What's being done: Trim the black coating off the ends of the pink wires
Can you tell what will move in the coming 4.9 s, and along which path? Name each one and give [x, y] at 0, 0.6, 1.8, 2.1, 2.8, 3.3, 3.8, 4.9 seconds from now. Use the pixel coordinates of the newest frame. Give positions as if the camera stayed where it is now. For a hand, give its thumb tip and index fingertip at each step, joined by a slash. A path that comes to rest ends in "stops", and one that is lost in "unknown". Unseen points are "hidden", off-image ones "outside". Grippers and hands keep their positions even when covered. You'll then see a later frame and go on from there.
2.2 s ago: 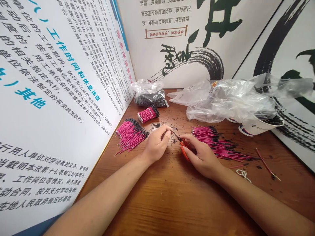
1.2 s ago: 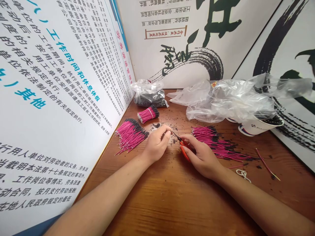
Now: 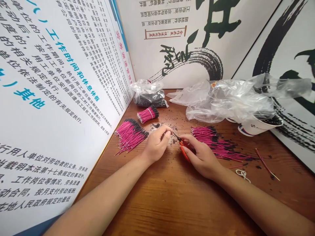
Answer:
red-handled scissors: [181, 144] [183, 143] [205, 133] [204, 134] [202, 136] [195, 140] [184, 142] [182, 143]
pink wire with black tip: hidden hidden hidden hidden [184, 150] [184, 144] [168, 133] [167, 130]
left hand: [170, 132]/[172, 135] [170, 132]/[173, 137] [192, 147]/[189, 149] [193, 148]/[190, 148] [172, 142]/[173, 143] [181, 145]/[181, 147] [170, 135]/[172, 135] [169, 131]/[171, 133]
right hand: [183, 147]/[178, 140] [183, 146]/[178, 139] [203, 131]/[204, 125] [201, 131]/[203, 125] [200, 133]/[200, 126] [192, 139]/[191, 132] [184, 145]/[181, 137] [182, 147]/[179, 139]

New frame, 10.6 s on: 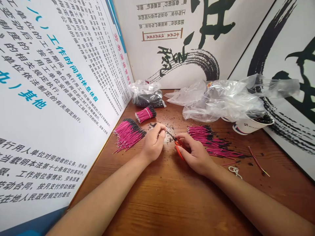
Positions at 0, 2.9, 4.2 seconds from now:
red-handled scissors: [177, 143] [178, 143] [184, 138]
pink wire with black tip: [162, 130] hidden [170, 133]
left hand: [164, 131]/[166, 134] [201, 190]/[176, 208] [175, 133]/[177, 140]
right hand: [177, 146]/[174, 141] [186, 147]/[172, 140] [180, 141]/[181, 130]

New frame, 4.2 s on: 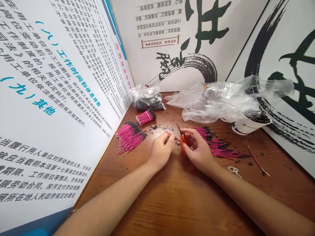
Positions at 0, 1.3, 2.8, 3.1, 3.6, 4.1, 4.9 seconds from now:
left hand: [174, 135]/[176, 141] [166, 129]/[168, 133] [167, 129]/[168, 134] stops
right hand: [179, 142]/[180, 132] [178, 145]/[175, 139] stops

